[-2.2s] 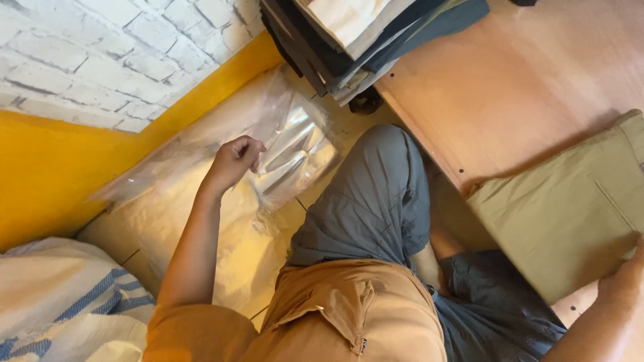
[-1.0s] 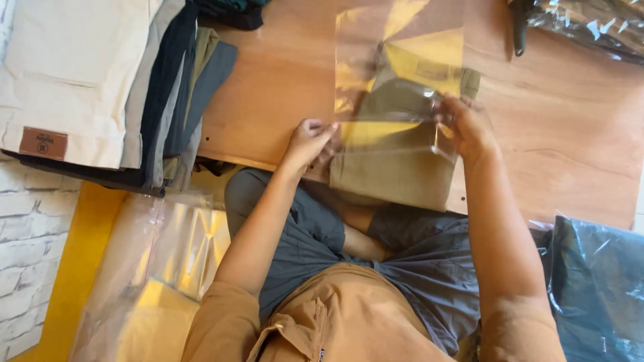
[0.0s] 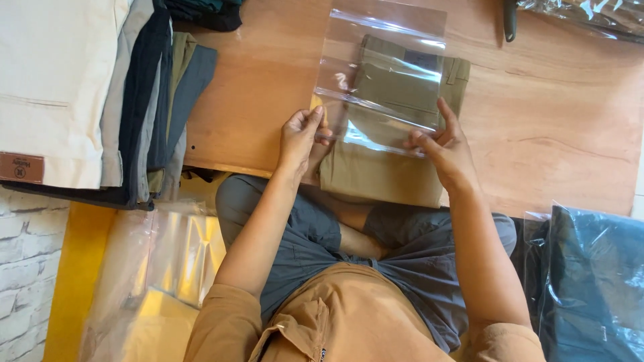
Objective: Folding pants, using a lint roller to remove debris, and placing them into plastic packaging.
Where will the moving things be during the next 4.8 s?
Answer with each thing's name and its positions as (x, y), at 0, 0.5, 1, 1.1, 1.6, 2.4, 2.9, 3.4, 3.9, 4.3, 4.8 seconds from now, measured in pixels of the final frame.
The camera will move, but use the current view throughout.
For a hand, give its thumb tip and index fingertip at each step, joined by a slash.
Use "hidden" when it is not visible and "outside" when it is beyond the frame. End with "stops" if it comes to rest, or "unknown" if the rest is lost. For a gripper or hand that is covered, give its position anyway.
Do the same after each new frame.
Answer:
folded khaki pants: (394, 123) (394, 123) (394, 123) (394, 123) (394, 123) (407, 135) (441, 195) (454, 214) (472, 207) (442, 210) (430, 210)
clear plastic bag: (379, 76) (375, 76) (367, 78) (367, 78) (359, 62) (350, 75) stops
left hand: (317, 108)/(319, 117) (326, 123)/(324, 129) (339, 123)/(335, 108) (344, 115)/(341, 114) (326, 102)/(327, 99) (343, 183)/(323, 172) (372, 205)/(381, 216) (415, 218)/(399, 193) (456, 266)/(453, 222) (380, 173)/(372, 154) (403, 209)/(380, 199)
right hand: (417, 135)/(444, 101) (421, 128)/(437, 107) (413, 120)/(429, 98) (414, 117)/(432, 96) (429, 137)/(458, 130) (439, 137)/(451, 125) (489, 199)/(483, 193) (494, 226)/(501, 205) (451, 214)/(478, 202) (458, 218)/(474, 201) (455, 211)/(473, 199)

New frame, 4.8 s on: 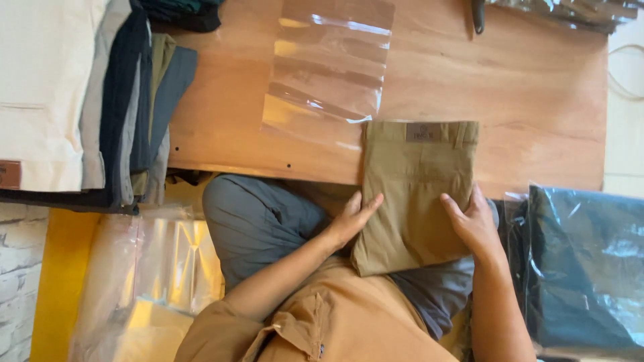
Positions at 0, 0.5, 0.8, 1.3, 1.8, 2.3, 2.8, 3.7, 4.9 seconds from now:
folded khaki pants: (417, 194) (440, 194) (443, 199) (446, 208) (439, 211) (421, 211) (379, 194) (386, 194) (388, 181)
clear plastic bag: (328, 70) (328, 70) (328, 70) (334, 63) (332, 60) (325, 56) (330, 66) (331, 79) (330, 73)
left hand: (391, 194)/(368, 189) (434, 247)/(430, 217) (414, 232)/(419, 214) (323, 134)/(322, 120) (327, 125)/(326, 122) (331, 124)/(331, 120) (339, 133)/(340, 129) (343, 129)/(344, 124) (347, 119)/(345, 114)
right hand: (439, 194)/(456, 181) (418, 198)/(450, 182) (434, 200)/(452, 177) (445, 203)/(458, 184) (434, 207)/(445, 185) (422, 212)/(430, 186) (388, 216)/(386, 181) (393, 197)/(390, 169) (388, 187)/(399, 155)

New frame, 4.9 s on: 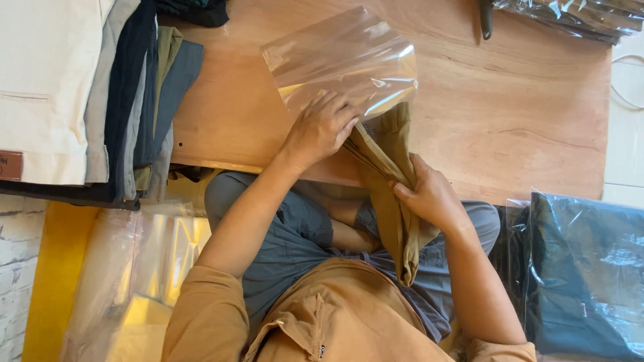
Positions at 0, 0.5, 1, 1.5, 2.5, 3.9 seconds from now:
folded khaki pants: (394, 183) (396, 186) (413, 172) (438, 183) (437, 195) (396, 192)
clear plastic bag: (340, 72) (314, 53) (309, 50) (316, 44) (343, 74) (348, 76)
left hand: (356, 119)/(354, 115) (326, 129)/(313, 110) (406, 163)/(386, 154) (345, 122)/(336, 99) (340, 131)/(339, 128) (341, 128)/(341, 123)
right hand: (394, 189)/(406, 157) (395, 188)/(410, 154) (406, 189)/(431, 160) (428, 187)/(446, 164) (426, 199)/(444, 173) (402, 201)/(397, 173)

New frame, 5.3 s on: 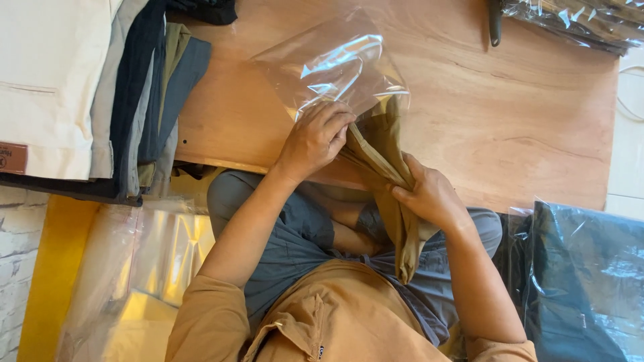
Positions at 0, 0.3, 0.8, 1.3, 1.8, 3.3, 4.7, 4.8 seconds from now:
folded khaki pants: (394, 179) (395, 179) (396, 182) (399, 187) (416, 205) (375, 194) stops
clear plastic bag: (334, 72) (335, 73) (317, 63) (321, 58) (309, 68) (332, 88) (341, 81) (344, 81)
left hand: (347, 124)/(352, 121) (340, 125)/(356, 120) (327, 129)/(303, 101) (326, 132)/(299, 114) (304, 130)/(269, 108) (322, 132)/(311, 127) (321, 153)/(304, 144) (322, 151)/(319, 151)
right hand: (396, 193)/(402, 156) (399, 192)/(406, 154) (395, 188)/(400, 152) (397, 192)/(400, 165) (415, 212)/(421, 189) (385, 209)/(390, 172) (373, 191)/(385, 166) (374, 189)/(385, 169)

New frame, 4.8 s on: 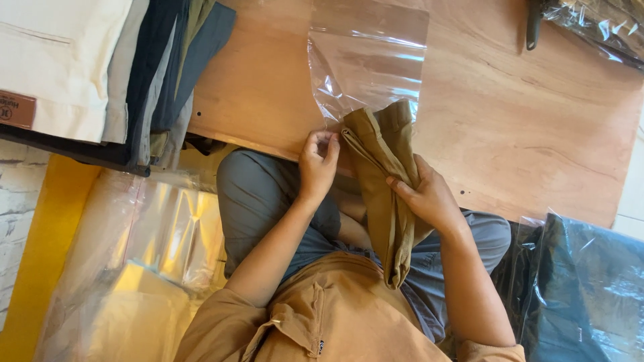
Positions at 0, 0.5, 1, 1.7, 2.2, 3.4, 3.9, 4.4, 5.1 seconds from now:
folded khaki pants: (387, 184) (386, 179) (380, 181) (373, 184) (366, 186) (367, 185) (368, 187) (365, 187) (365, 182)
left hand: (336, 138)/(332, 138) (339, 139)/(336, 142) (345, 129)/(333, 135) (329, 129)/(316, 127) (325, 132)/(316, 130) (325, 134)/(318, 135) (373, 128)/(375, 110) (392, 124)/(390, 121) (341, 136)/(314, 115)
right hand: (388, 183)/(400, 163) (385, 178)/(404, 157) (395, 158)/(408, 155) (402, 165)/(404, 145) (396, 162)/(406, 148) (401, 143)/(423, 134) (400, 144)/(410, 140) (402, 142)/(431, 134) (410, 140)/(413, 133)

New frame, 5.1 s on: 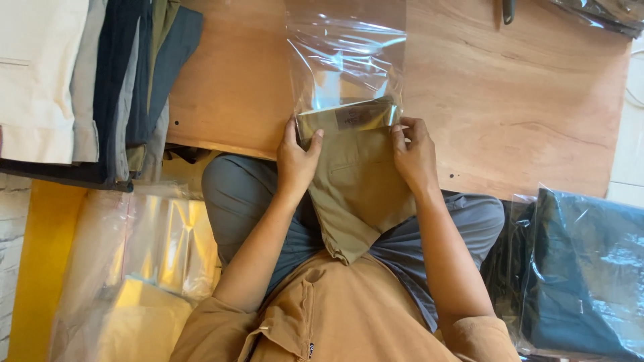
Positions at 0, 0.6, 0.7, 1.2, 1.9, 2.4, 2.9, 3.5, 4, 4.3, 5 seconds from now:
folded khaki pants: (354, 176) (354, 173) (357, 176) (378, 187) (376, 182) (373, 172) (352, 156) (351, 154) (351, 151) (356, 145) (364, 163)
clear plastic bag: (346, 60) (344, 60) (348, 61) (360, 63) (362, 58) (347, 47) (344, 54) (345, 53) (348, 56) (349, 59) (328, 61)
left hand: (325, 132)/(296, 113) (320, 136)/(310, 137) (320, 136)/(310, 138) (330, 126)/(322, 132) (317, 131)/(322, 132) (319, 150)/(321, 148) (322, 145)/(320, 144) (322, 143)/(317, 143) (319, 142)/(316, 145) (325, 142)/(324, 145) (283, 130)/(315, 126)
right hand: (397, 129)/(400, 122) (395, 175)/(411, 172) (393, 203)/(410, 192) (364, 194)/(375, 186) (360, 175)/(364, 173) (403, 140)/(397, 146) (395, 118)/(403, 115) (390, 108)/(404, 124) (413, 157)/(422, 164) (373, 205)/(349, 205) (410, 204)/(396, 196)

